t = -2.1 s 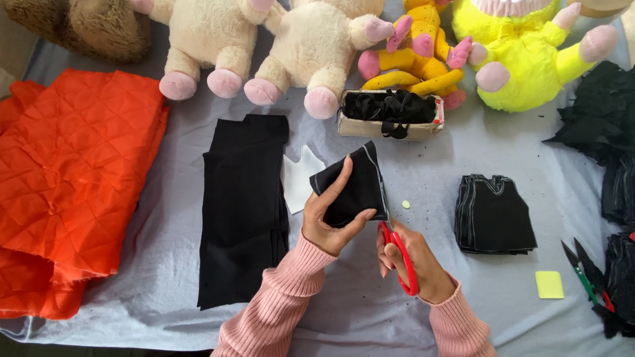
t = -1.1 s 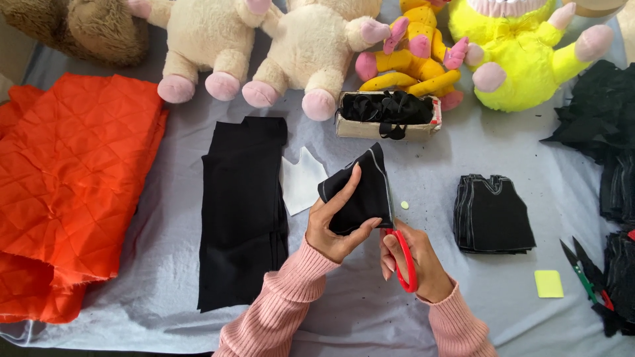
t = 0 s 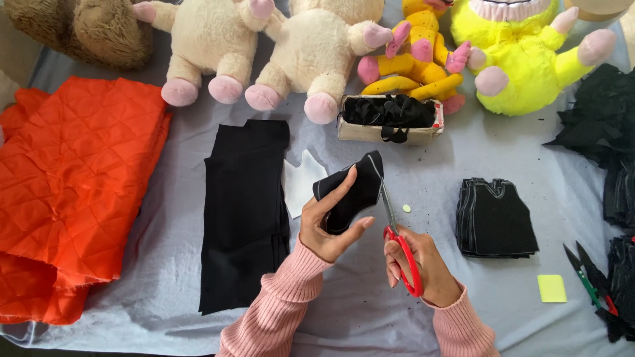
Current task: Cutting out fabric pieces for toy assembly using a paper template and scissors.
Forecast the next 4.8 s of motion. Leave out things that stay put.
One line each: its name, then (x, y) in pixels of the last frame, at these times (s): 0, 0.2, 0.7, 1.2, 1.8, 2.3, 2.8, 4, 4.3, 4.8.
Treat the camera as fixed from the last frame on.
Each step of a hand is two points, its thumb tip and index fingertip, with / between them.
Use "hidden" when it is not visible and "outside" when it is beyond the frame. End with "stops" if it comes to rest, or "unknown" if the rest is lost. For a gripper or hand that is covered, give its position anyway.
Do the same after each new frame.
black fabric piece with chalk outline: (350, 190) (340, 192) (344, 187) (340, 199) (350, 208) (353, 207) stops
left hand: (369, 226)/(356, 172) (359, 208)/(351, 177) (347, 202)/(350, 176) (355, 205)/(345, 174) (369, 217)/(362, 183) stops

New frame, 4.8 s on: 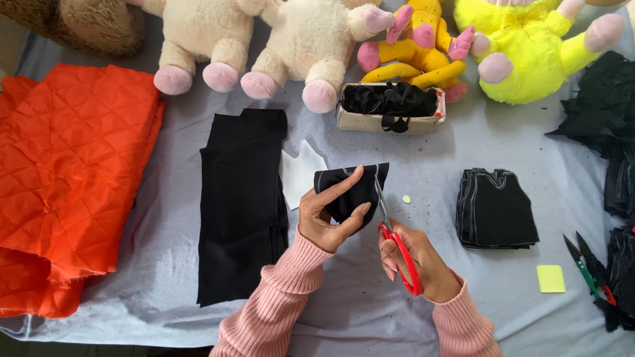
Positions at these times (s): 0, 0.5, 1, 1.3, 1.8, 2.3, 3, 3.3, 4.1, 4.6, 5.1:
black fabric piece with chalk outline: (352, 194) (353, 193) (352, 193) (351, 193) (366, 202) (368, 201) (365, 201) (365, 201) (364, 200) (358, 189) (344, 192)
left hand: (366, 212)/(363, 172) (368, 212)/(358, 169) (369, 213)/(356, 168) (369, 214)/(355, 169) (383, 226)/(373, 179) (384, 227)/(375, 181) (383, 226)/(371, 178) (383, 229)/(371, 178) (382, 227)/(369, 178) (375, 221)/(367, 176) (357, 204)/(353, 174)
right hand: (384, 242)/(381, 251) (387, 239)/(386, 250) (384, 241)/(385, 252) (382, 240)/(384, 252) (395, 242)/(370, 226) (390, 235)/(374, 231) (390, 241)/(372, 220) (389, 238)/(371, 221) (390, 234)/(377, 230) (393, 237)/(387, 247) (397, 252)/(390, 258)

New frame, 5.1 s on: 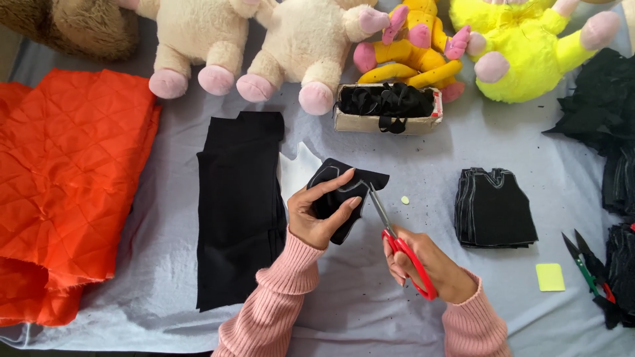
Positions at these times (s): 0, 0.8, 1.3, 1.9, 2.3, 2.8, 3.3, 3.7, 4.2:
red-handled scissors: (395, 240) (408, 236) (406, 234) (407, 235) (406, 233) (419, 222) (419, 217) (413, 219) (404, 225)
black fabric piece with chalk outline: (342, 193) (350, 195) (352, 195) (352, 196) (351, 195) (359, 182) (367, 185) (367, 174) (363, 176)
left hand: (356, 205)/(352, 175) (366, 211)/(363, 179) (367, 210)/(366, 178) (368, 211)/(367, 180) (366, 210)/(366, 177) (326, 180)/(331, 149) (353, 194)/(347, 163) (335, 180)/(327, 150) (350, 189)/(337, 148)
right hand: (396, 253)/(389, 259) (402, 247)/(406, 256) (399, 241)/(405, 254) (400, 239)/(406, 255) (401, 241)/(407, 254) (414, 224)/(409, 242) (412, 217)/(407, 236) (407, 219)/(402, 238) (397, 225)/(395, 242)

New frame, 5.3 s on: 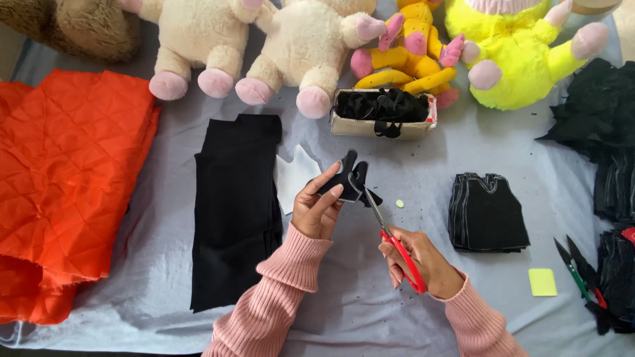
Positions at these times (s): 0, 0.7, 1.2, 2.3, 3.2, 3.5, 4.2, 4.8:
left hand: (339, 193)/(335, 167) (353, 203)/(342, 164) (356, 209)/(352, 169) (355, 209)/(352, 168) (355, 208)/(349, 166) (354, 208)/(348, 165) (360, 212)/(354, 167) (362, 215)/(358, 169)
right hand: (382, 245)/(388, 255) (393, 257)/(389, 264) (389, 254)/(390, 265) (389, 252)/(393, 265) (385, 252)/(394, 264) (386, 253)/(396, 263) (395, 261)/(389, 263) (389, 253)/(388, 262)

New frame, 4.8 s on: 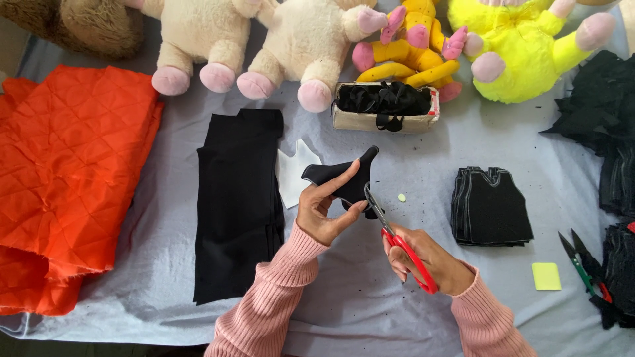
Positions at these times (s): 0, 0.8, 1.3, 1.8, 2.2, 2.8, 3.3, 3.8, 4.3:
left hand: (364, 211)/(359, 165) (367, 196)/(342, 154) (371, 201)/(340, 163) (370, 202)/(338, 164) (373, 204)/(343, 164) (368, 202)/(344, 164) (369, 201)/(343, 161) (368, 200)/(343, 161) (363, 200)/(342, 157)
right hand: (391, 249)/(390, 258) (386, 247)/(385, 250) (386, 243)/(381, 249) (386, 249)/(381, 249) (385, 244)/(384, 251) (384, 238)/(384, 252) stops

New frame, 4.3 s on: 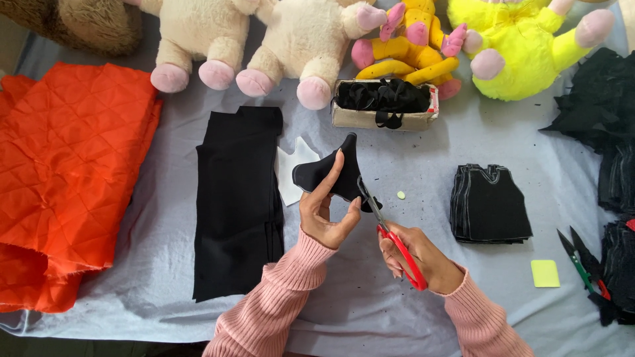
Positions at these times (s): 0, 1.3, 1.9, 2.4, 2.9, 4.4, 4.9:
black fabric piece with chalk outline: (336, 174) (337, 175) (337, 175) (348, 180) (344, 178) stops
left hand: (362, 199)/(341, 156) (361, 197)/(340, 154) (362, 196)/(340, 153) (374, 208)/(355, 162) (372, 205)/(349, 158) stops
right hand: (382, 238)/(385, 253) (382, 239)/(387, 255) (382, 241)/(387, 256) (389, 247)/(383, 253) (393, 254)/(385, 253) (388, 241)/(394, 253) (388, 241)/(393, 256)

